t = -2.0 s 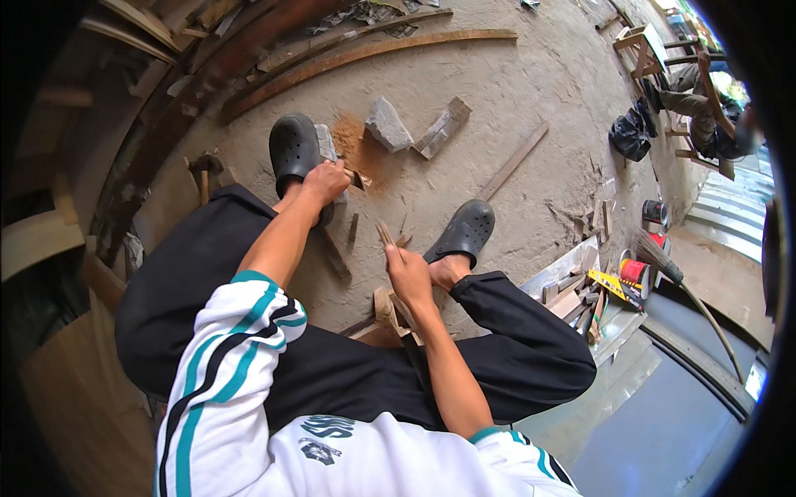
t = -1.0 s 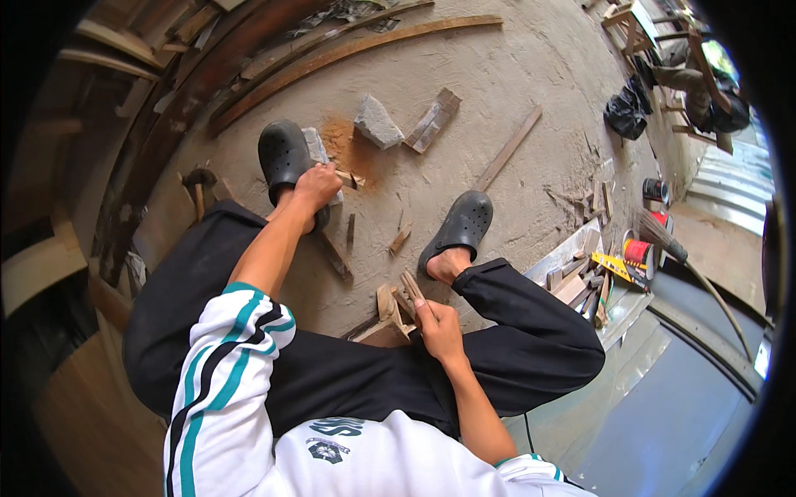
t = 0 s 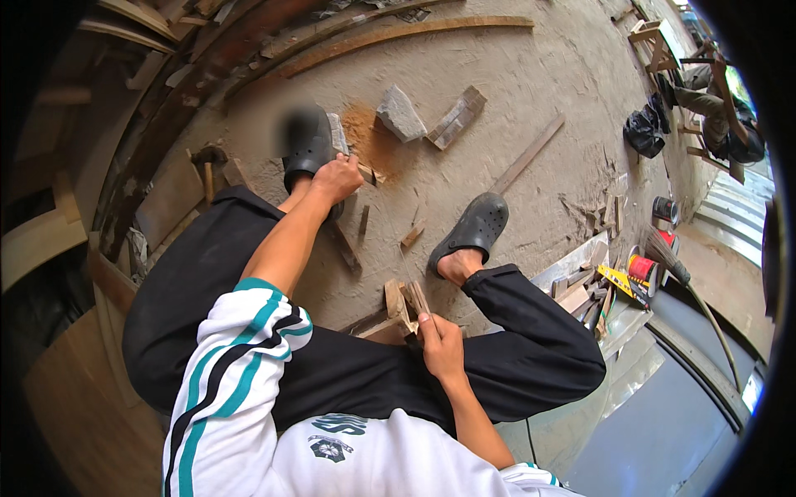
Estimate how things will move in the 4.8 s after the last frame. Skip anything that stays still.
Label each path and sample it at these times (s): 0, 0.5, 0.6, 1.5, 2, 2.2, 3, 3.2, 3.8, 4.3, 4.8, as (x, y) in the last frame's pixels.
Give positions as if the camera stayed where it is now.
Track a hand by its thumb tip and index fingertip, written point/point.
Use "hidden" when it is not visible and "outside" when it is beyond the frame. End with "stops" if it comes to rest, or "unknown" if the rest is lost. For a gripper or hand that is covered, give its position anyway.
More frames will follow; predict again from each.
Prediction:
hand saw with wooden handle: (405, 268) (419, 258) (407, 224) (398, 215) (406, 237) (419, 265) (402, 246) (406, 240) (406, 238) (415, 272) (414, 265)
right hand: (426, 312)/(424, 336) (438, 300)/(438, 324) (423, 259)/(424, 282) (412, 246)/(415, 263) (420, 272)/(421, 290) (435, 298)/(436, 316) (414, 286)/(416, 302) (424, 282)/(427, 305) (420, 271)/(423, 293) (433, 309)/(433, 332) (429, 303)/(430, 325)

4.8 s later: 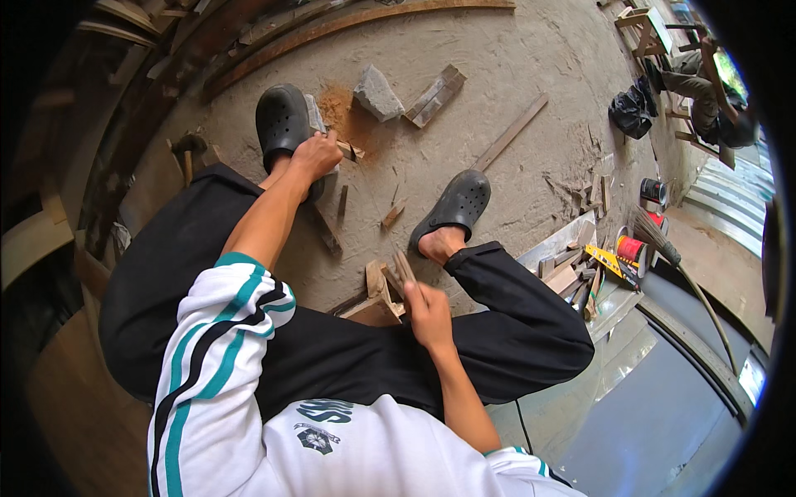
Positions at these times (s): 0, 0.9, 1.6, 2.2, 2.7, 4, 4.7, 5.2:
hand saw with wooden handle: (393, 242) (388, 226) (383, 227) (393, 234) (393, 216) (383, 206) (390, 234) (388, 227)
right hand: (409, 280)/(412, 304) (409, 274)/(410, 294) (403, 269)/(406, 291) (410, 275)/(411, 293) (410, 250)/(412, 272) (400, 240)/(402, 263) (408, 278)/(407, 296) (406, 272)/(405, 288)

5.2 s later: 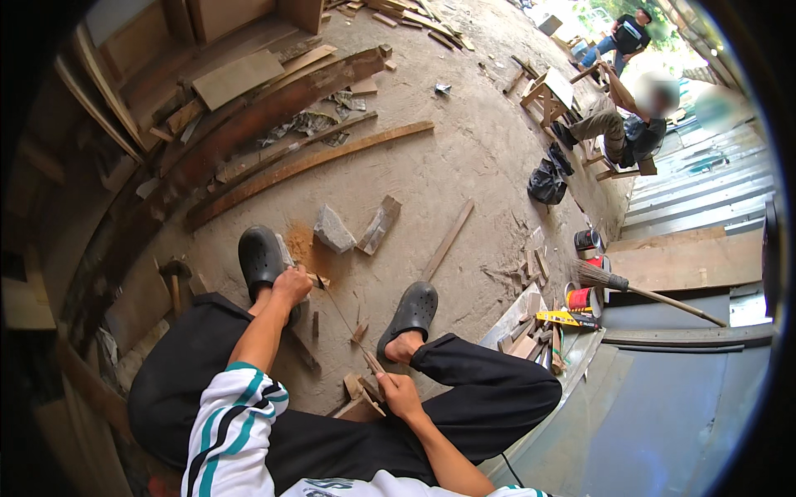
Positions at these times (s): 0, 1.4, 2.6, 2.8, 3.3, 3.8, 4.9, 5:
hand saw with wooden handle: (356, 339) (348, 321) (351, 330) (347, 325) (358, 346) (369, 356) (343, 319) (347, 328)
right hand: (378, 372)/(380, 387) (362, 340)/(366, 356) (369, 357)/(377, 374) (365, 350)/(371, 369) (381, 374)/(387, 394) (388, 378)/(395, 399) (365, 346)/(370, 365) (373, 361)/(379, 379)

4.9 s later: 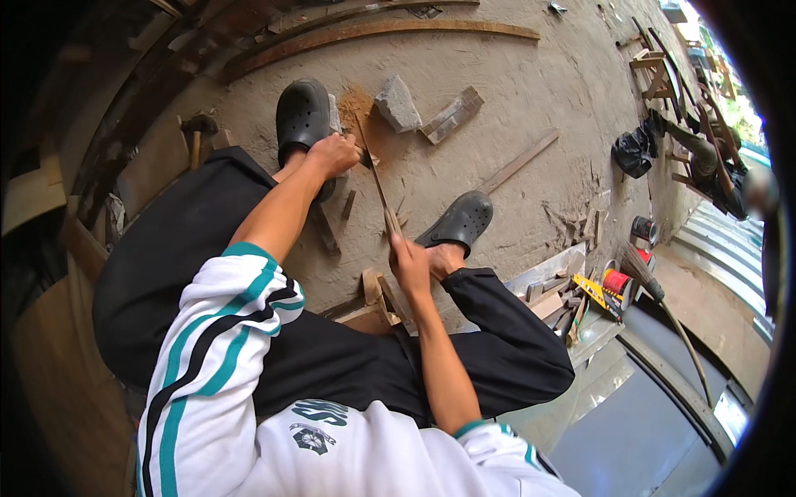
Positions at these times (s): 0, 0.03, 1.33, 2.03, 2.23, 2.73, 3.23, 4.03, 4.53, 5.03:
hand saw with wooden handle: (384, 205) (386, 217) (395, 244) (386, 198) (398, 252) (398, 253) (393, 238) (391, 225) (398, 242) (399, 237)
right hand: (400, 244)/(399, 267) (405, 264)/(404, 287) (409, 275)/(408, 297) (397, 240)/(396, 261) (410, 285)/(410, 308) (412, 290)/(411, 312) (406, 272)/(405, 294) (407, 265)/(406, 288) (410, 274)/(409, 298) (409, 266)/(407, 289)

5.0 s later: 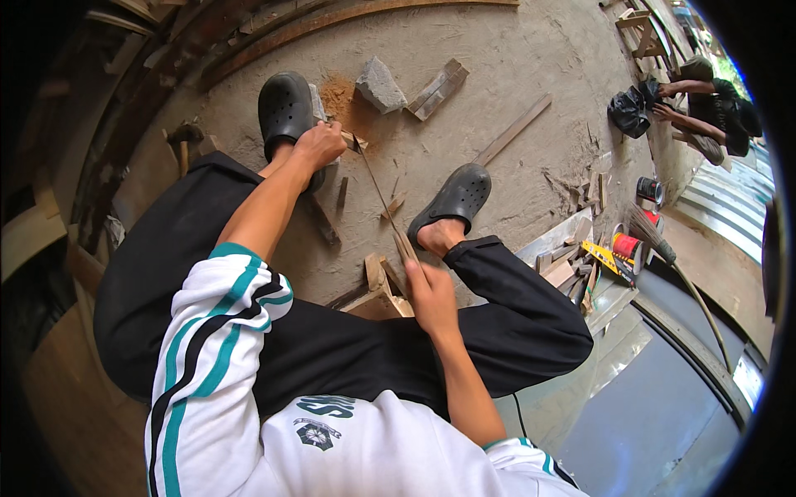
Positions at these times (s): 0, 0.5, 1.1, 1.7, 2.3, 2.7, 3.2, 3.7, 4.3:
hand saw with wooden handle: (392, 222) (379, 193) (394, 237) (378, 190) (394, 238) (396, 237) (383, 211) (383, 187) (395, 240)
right hand: (405, 250)/(407, 275) (395, 229)/(396, 250) (409, 270)/(411, 299) (395, 225)/(399, 253) (411, 272)/(411, 300) (414, 270)/(415, 299) (398, 247)/(399, 270) (400, 224)/(401, 247) (413, 271)/(412, 291)

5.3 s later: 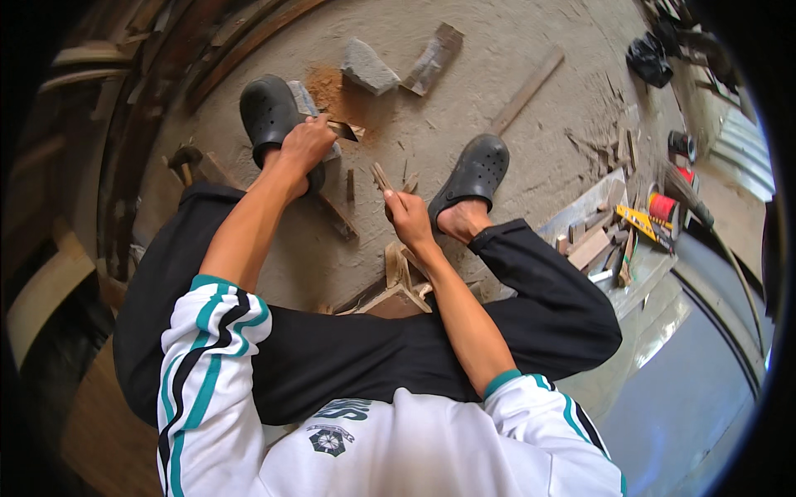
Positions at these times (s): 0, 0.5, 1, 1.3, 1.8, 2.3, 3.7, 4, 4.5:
hand saw with wooden handle: (373, 165) (367, 159) (392, 194) (390, 191) (398, 211) (390, 208) (367, 145) (391, 196) (372, 151)
right hand: (392, 206)/(396, 221) (388, 190)/(394, 211) (406, 226)/(424, 245) (399, 222)/(423, 242) (408, 231)/(427, 258) (399, 226)/(416, 255) (387, 181)/(399, 196) (402, 215)/(417, 238) (387, 185)/(409, 213)

